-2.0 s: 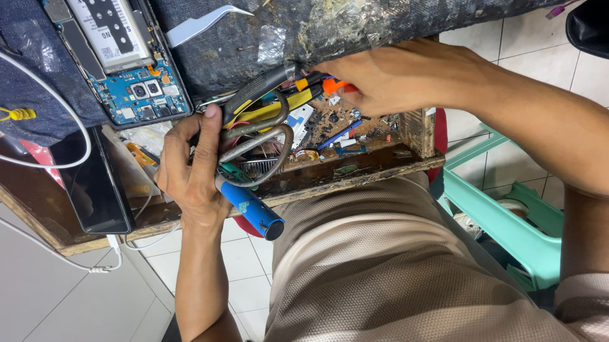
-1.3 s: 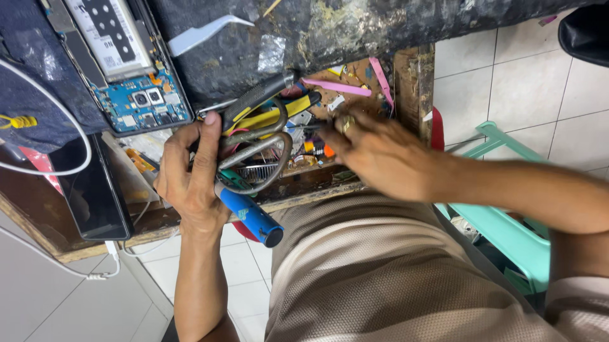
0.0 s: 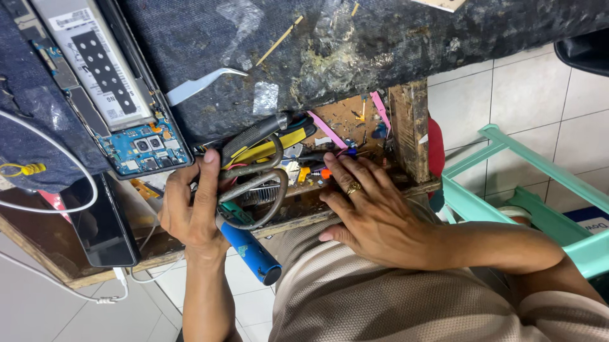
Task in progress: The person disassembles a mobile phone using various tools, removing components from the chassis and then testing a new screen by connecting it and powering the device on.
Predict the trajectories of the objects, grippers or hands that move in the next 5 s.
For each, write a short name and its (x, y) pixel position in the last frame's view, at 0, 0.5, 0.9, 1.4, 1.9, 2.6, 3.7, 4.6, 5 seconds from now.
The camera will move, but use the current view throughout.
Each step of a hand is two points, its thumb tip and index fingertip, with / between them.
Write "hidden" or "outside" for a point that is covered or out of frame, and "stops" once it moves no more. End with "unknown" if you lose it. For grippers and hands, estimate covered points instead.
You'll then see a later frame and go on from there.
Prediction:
bunch of tools: scissors, cutters and blue pump: (247, 184) (248, 187) (240, 193) (257, 242) (272, 247) (276, 243) (283, 237) (201, 251) (226, 248)
flat silver battery with yellow edges: hidden hidden hidden hidden (352, 129) (356, 136) (352, 111) (344, 110) (344, 110)
left hand: (237, 179)/(210, 151) (238, 181)/(211, 152) (230, 179)/(206, 155) (248, 209)/(255, 194) (260, 212)/(277, 201) (257, 212)/(280, 197) (261, 218)/(288, 192) (215, 204)/(196, 196) (233, 206)/(221, 184)
right hand: (322, 238)/(329, 193) (325, 247)/(327, 192) (356, 143)/(323, 101) (359, 116)/(355, 104) (377, 160)/(368, 137) (379, 165)/(367, 144) (367, 145)/(363, 122) (351, 164)/(341, 155) (352, 161)/(345, 151)

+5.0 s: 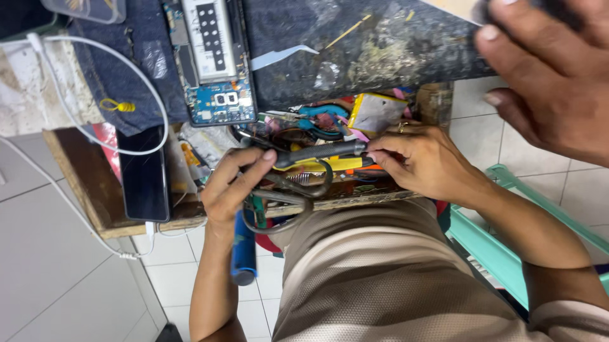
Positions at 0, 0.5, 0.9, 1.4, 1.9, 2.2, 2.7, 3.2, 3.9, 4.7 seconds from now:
smartphone with open back: (213, 48) (213, 48) (213, 48) (213, 48) (213, 48) (213, 48) (213, 48) (199, 54) (201, 51) (168, 42)
bunch of tools: scissors, cutters and blue pump: (278, 192) (332, 180) (351, 148) (328, 166) (302, 172) (327, 185) stops
curved light-blue tweezers: (282, 54) (282, 54) (282, 54) (282, 54) (282, 54) (282, 54) (275, 66) (333, 100) hidden hidden
left hand: (274, 175)/(271, 150) (300, 185)/(331, 150) (308, 163)/(332, 126) (347, 205)/(320, 154) (323, 210)/(297, 173) (263, 208)/(267, 193) (242, 149)/(187, 139) (224, 131)/(172, 114) (234, 130)/(180, 114) (201, 129)/(170, 106)
right hand: (379, 158)/(373, 150) (406, 132)/(402, 119) (393, 133)/(389, 121) (396, 164)/(384, 150) (354, 154)/(347, 140) (405, 153)/(379, 113) (286, 79)/(288, 66) (376, 107)/(380, 102) (544, 138)/(535, 129) (237, 109)/(227, 105)

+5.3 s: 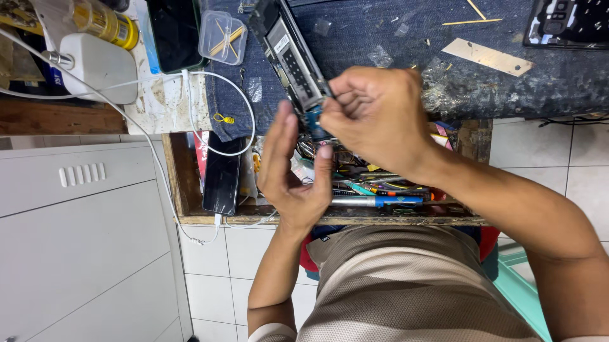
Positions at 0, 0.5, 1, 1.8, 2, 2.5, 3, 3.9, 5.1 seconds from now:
smartphone with open back: (293, 65) (369, 122) (378, 121) (374, 119) (373, 117) (377, 113) (381, 110) (383, 109) (393, 187)
left hand: (325, 144)/(291, 111) (367, 141)/(273, 93) (371, 143)/(280, 95) (385, 158)/(280, 101) (382, 158)/(279, 101) (379, 160)/(280, 99) (384, 155)/(282, 97) (385, 155)/(282, 97) (409, 233)/(383, 162)
right hand: (323, 108)/(321, 101) (399, 161)/(391, 134) (403, 166)/(397, 137) (390, 169)/(390, 141) (390, 172)/(388, 142) (387, 176)/(385, 141) (386, 176)/(386, 139) (387, 175)/(387, 139) (447, 197)/(418, 169)

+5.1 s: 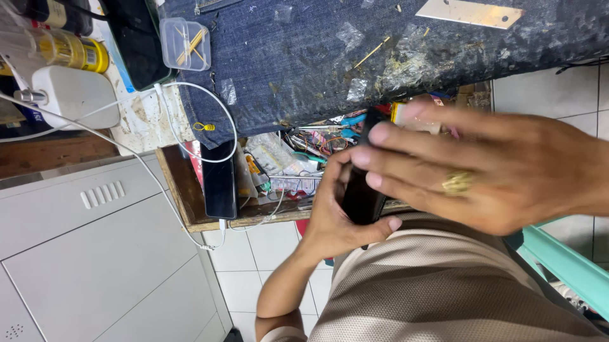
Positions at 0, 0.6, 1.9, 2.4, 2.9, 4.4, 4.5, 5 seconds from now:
smartphone with open back: (363, 185) (369, 170) stops
left hand: (397, 224)/(365, 150) (391, 207)/(355, 144) (396, 208)/(347, 139) (398, 209)/(349, 139) (393, 212)/(359, 141) (397, 210)/(358, 140) stops
right hand: (426, 185)/(388, 161) (396, 182)/(388, 176) (402, 188)/(395, 183) (403, 189)/(396, 184) (399, 187)/(392, 179) (401, 190)/(396, 184) stops

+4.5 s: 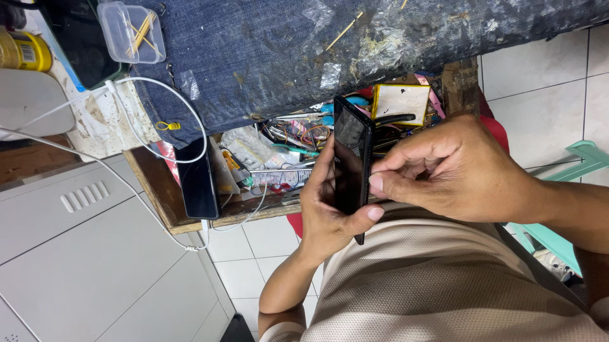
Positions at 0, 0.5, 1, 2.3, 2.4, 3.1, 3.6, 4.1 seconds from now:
left hand: (379, 210)/(334, 132) (380, 210)/(329, 134) (382, 211)/(327, 131) (381, 214)/(321, 131) (380, 214)/(321, 133) stops

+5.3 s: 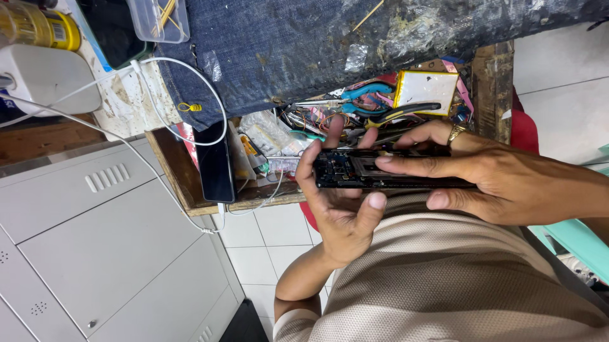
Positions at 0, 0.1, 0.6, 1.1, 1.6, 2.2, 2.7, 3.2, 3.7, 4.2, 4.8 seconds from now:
smartphone with open back: (395, 169) (396, 169) (394, 166) (392, 164) (389, 163) (394, 145) (346, 130) (367, 138) (357, 140) (347, 131) (384, 125)
wooden toothpick: (368, 15) (368, 15) (368, 15) (368, 15) (368, 15) (368, 15) (368, 15) (368, 15) (368, 15) (369, 26) (404, 129)
left hand: (381, 193)/(314, 138) (378, 189)/(320, 140) (377, 186)/(322, 133) (373, 188)/(324, 131) (370, 186)/(323, 129) (388, 185)/(319, 127) (379, 171)/(329, 90) (383, 170)/(359, 93) (369, 172)/(354, 98) (363, 158)/(337, 88) (411, 143)/(358, 85)
right hand: (430, 206)/(384, 168) (427, 206)/(381, 169) (428, 213)/(389, 169) (424, 212)/(387, 169) (421, 211)/(385, 167) (421, 185)/(387, 135) (403, 179)/(387, 142) (393, 149)/(382, 143) (397, 84)/(395, 72) (379, 26)/(373, 16) (414, 132)/(427, 116)

